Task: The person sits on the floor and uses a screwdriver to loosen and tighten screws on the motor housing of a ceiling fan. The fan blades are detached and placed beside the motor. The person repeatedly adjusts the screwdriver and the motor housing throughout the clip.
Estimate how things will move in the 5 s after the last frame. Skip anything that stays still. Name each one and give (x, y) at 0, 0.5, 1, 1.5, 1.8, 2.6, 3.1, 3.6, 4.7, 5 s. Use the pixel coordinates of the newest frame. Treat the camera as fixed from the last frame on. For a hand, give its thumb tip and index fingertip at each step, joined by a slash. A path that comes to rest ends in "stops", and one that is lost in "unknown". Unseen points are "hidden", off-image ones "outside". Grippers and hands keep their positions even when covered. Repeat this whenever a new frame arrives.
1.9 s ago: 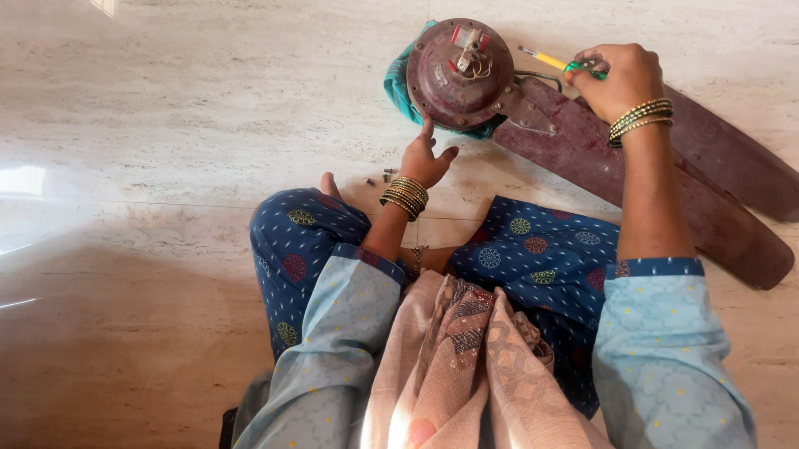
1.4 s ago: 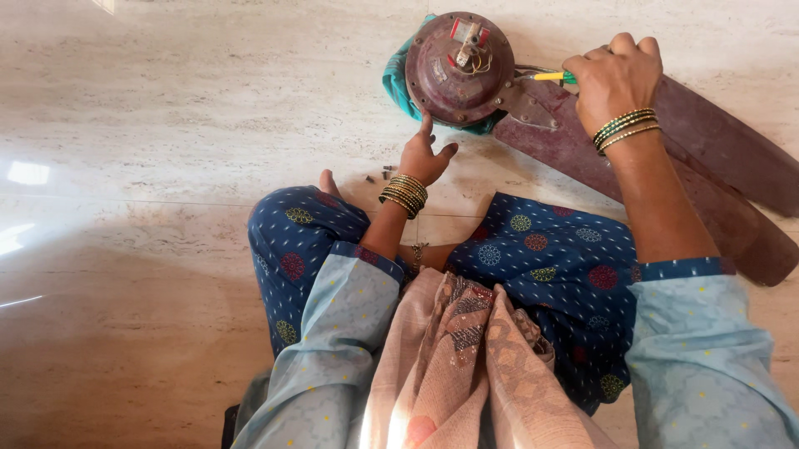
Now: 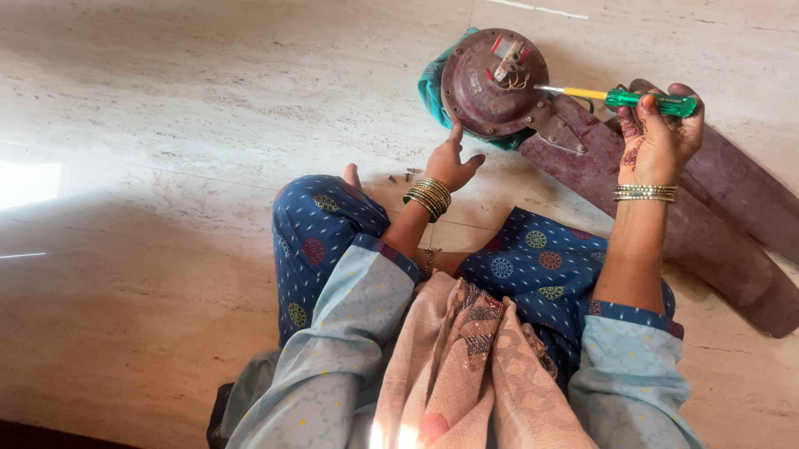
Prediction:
green and yellow screwdriver: (618, 99) (614, 101) (603, 97) (604, 94) (606, 98) (606, 99) (604, 97) (595, 91) (592, 79) (589, 73)
right hand: (647, 94)/(676, 87) (628, 96)/(673, 79) (614, 91)/(652, 76) (613, 93)/(657, 70) (615, 91)/(655, 75) (616, 89)/(657, 71) (612, 88)/(650, 69) (600, 83)/(623, 60) (589, 64)/(625, 53) (594, 51)/(610, 26)

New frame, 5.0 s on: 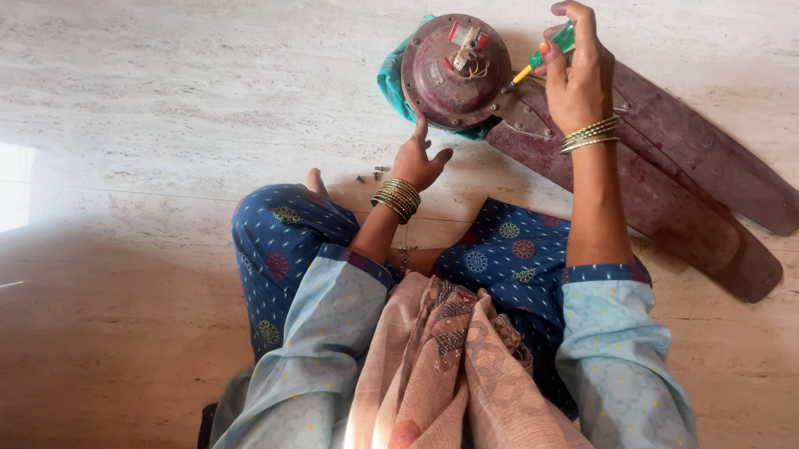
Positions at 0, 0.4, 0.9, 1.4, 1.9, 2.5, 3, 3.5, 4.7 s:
green and yellow screwdriver: (541, 56) (543, 56) (547, 57) (544, 62) (547, 57) (601, 81) (572, 136) (567, 145) (549, 141)
maroon ceiling fan motor with one blade: (457, 72) (457, 72) (457, 72) (457, 72) (457, 72) (457, 72) (475, 64) (471, 64) (468, 67)
left hand: (451, 152)/(416, 109) (450, 152)/(416, 109) (451, 152)/(416, 109) (450, 153)/(415, 110) (448, 154)/(415, 111) (450, 153)/(417, 112) (452, 120)/(413, 80) (456, 109)/(430, 49) (465, 152)/(444, 99)
right hand: (543, 34)/(556, 6) (543, 35)/(563, 20) (549, 42)/(567, 23) (551, 49)/(559, 34) (545, 51)/(564, 32) (645, 102)/(636, 103) (556, 152)/(558, 135) (548, 148)/(545, 143) (531, 144)/(530, 137)

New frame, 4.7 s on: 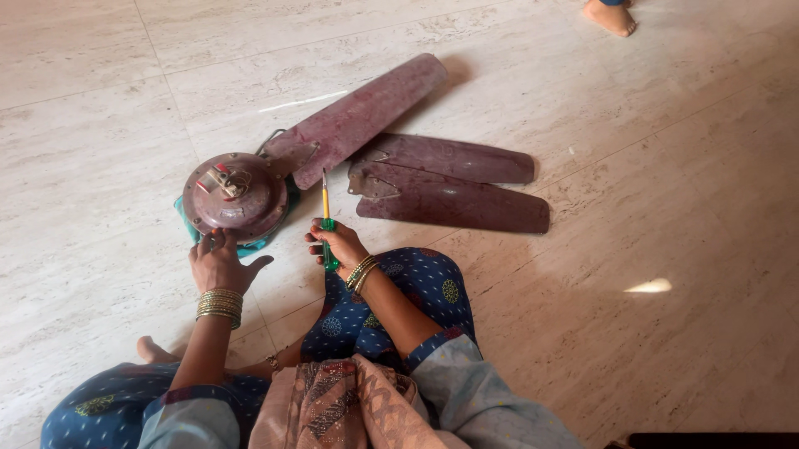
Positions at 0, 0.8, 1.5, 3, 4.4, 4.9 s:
green and yellow screwdriver: (327, 222) (316, 223) (335, 215) (301, 221) (284, 228) (285, 227)
left hand: (271, 261)/(228, 231) (241, 243)/(209, 233) (249, 250)/(186, 234) (289, 247)/(242, 239) (233, 236)/(222, 237) (243, 234)/(243, 236)
right hand: (315, 231)/(313, 226) (308, 234)/(305, 230) (326, 222)/(326, 215) (298, 238)/(301, 222) (285, 248)/(288, 228) (282, 242)/(285, 225)

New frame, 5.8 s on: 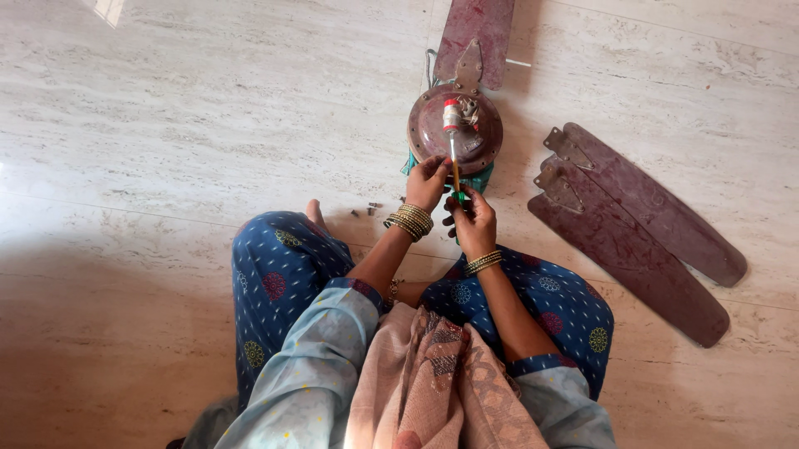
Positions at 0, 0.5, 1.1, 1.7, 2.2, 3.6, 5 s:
left hand: (448, 163)/(452, 162) (451, 165)/(455, 162) (453, 163)/(457, 163) (443, 148)/(436, 138) (448, 136)/(445, 89) (448, 171)/(453, 168) (450, 168)/(452, 169)

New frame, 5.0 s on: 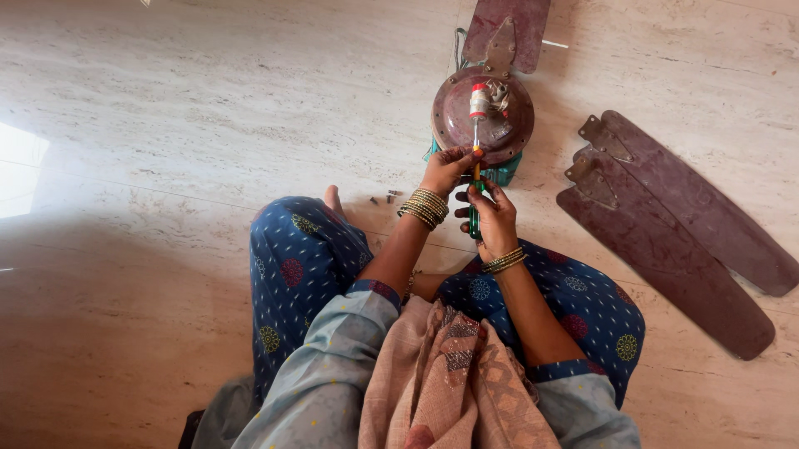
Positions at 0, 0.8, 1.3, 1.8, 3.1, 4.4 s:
green and yellow screwdriver: (476, 178) (573, 305) (591, 329) (482, 189) (479, 180) (449, 213)
left hand: (477, 154)/(479, 155) (578, 276)/(580, 278) (594, 308)/(591, 303) (480, 170)/(482, 165) (480, 159)/(484, 159) (434, 184)/(424, 183)
right hand: (475, 187)/(471, 182) (562, 313)/(567, 305) (579, 340)/(590, 331) (482, 197)/(484, 185) (485, 185)/(473, 183) (449, 225)/(454, 210)

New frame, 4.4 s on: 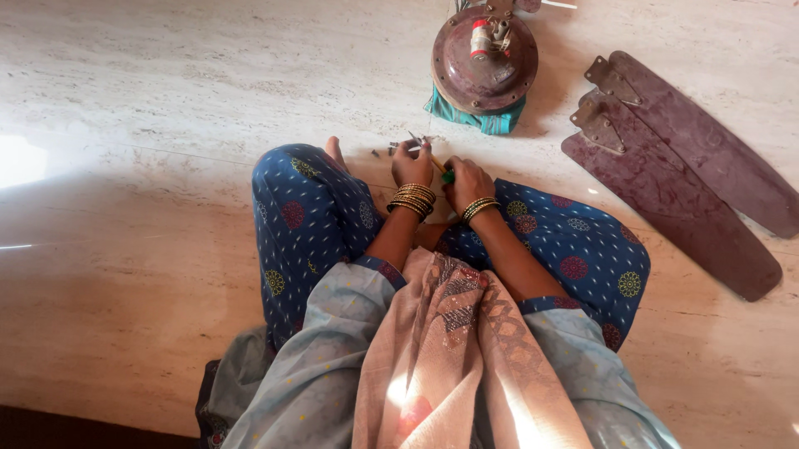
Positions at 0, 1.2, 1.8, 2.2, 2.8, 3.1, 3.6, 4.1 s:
green and yellow screwdriver: (443, 173) (452, 187) (563, 129) (609, 122) (596, 128) (590, 120) (598, 119) (594, 113)
left hand: (427, 143)/(418, 143) (451, 102)/(428, 87) (467, 106)/(441, 82) (484, 123)/(444, 82) (470, 114)/(430, 67) (501, 117)/(446, 75) (454, 109)/(436, 44) (455, 114)/(430, 61)
right hand: (444, 186)/(449, 169) (461, 196)/(463, 184) (547, 146)/(562, 130) (616, 123)/(609, 113) (607, 122)/(600, 125) (598, 122)/(589, 123) (610, 124)/(603, 122) (584, 120)/(582, 123)

